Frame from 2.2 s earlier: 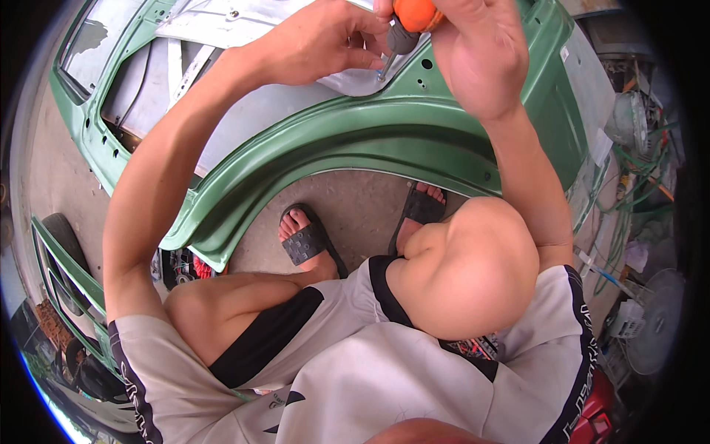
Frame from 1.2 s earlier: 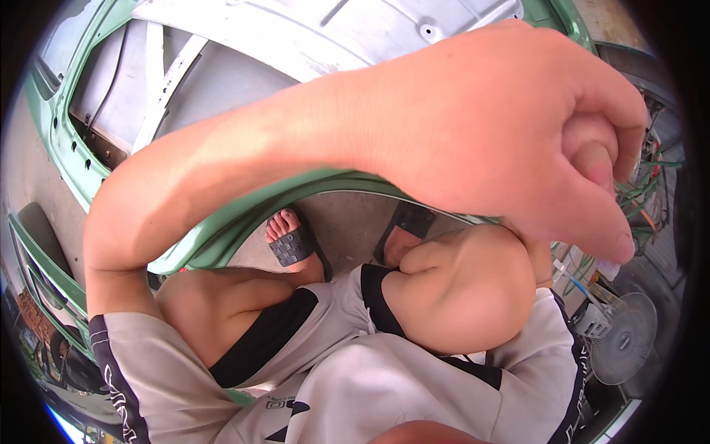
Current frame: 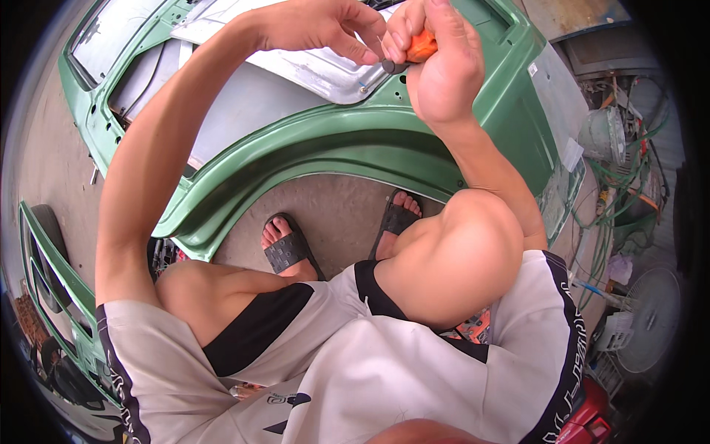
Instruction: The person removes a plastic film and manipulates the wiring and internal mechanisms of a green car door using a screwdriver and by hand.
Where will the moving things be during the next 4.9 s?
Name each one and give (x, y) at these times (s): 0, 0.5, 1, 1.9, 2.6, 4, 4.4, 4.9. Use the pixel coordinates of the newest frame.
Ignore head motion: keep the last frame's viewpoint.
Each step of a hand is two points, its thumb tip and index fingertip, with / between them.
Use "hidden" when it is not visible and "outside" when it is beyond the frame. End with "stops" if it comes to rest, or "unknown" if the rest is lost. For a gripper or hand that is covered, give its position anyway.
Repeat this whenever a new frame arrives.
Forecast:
orange and grey screwdriver: (413, 51) (411, 47) (427, 40) (424, 57) (400, 50) hidden (415, 29) (378, 60)
small bluish metal screw: (363, 90) (363, 89) (349, 85) (354, 89) (342, 80) hidden hidden (338, 77)
small silver screw: (379, 42) (369, 39) (359, 36) hidden hidden hidden hidden hidden
left hand: (380, 65)/(386, 54) (371, 67)/(377, 60) (365, 50)/(371, 47) (365, 20)/(382, 22) (361, 19)/(371, 24) (426, 96)/(444, 83) (446, 58)/(444, 47) (437, 113)/(440, 107)
right hand: outside/(405, 34) (438, 3)/(402, 49) (434, 54)/(432, 76) (452, 20)/(432, 47) outside/(416, 44) (353, 61)/(317, 32) (363, 32)/(364, 11) (375, 36)/outside

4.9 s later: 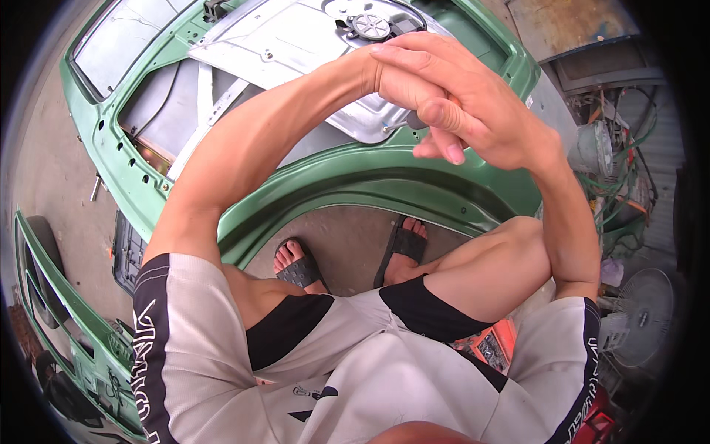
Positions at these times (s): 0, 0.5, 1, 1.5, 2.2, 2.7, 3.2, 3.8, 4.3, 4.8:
orange and grey screwdriver: (422, 118) (455, 99) (414, 123) (428, 111) (444, 98) (472, 103) (470, 96) (450, 84) (450, 97) (452, 84)
small bluish metal screw: (386, 130) (376, 132) (365, 134) (373, 133) (382, 132) (397, 126) (413, 120) hidden hidden hidden
left hand: (467, 168)/(465, 158) (471, 110)/(471, 105) (446, 177)/(449, 169) (475, 113)/(474, 103) (381, 113)/(375, 99) (395, 33)/(384, 37) (443, 24)/(429, 14) unknown
right hand: (427, 102)/(397, 54) (424, 99)/(403, 56) (433, 129)/(392, 57) (428, 118)/(401, 32) (459, 57)/(446, 78) (474, 130)/(470, 124) (464, 93)/(459, 114) (435, 70)/(421, 90) (424, 92)/(412, 107) (437, 86)/(423, 103)

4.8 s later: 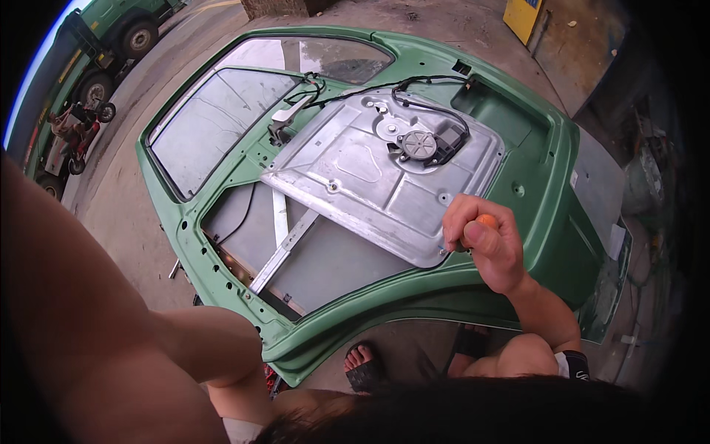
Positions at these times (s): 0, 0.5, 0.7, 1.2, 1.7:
orange and grey screwdriver: (483, 225) (476, 244) (486, 234) (478, 251) (464, 248)
right hand: (468, 234)/(459, 246) (478, 236)/(466, 242) (471, 231)/(466, 248) (465, 270)/(464, 274) (448, 268)/(465, 272)

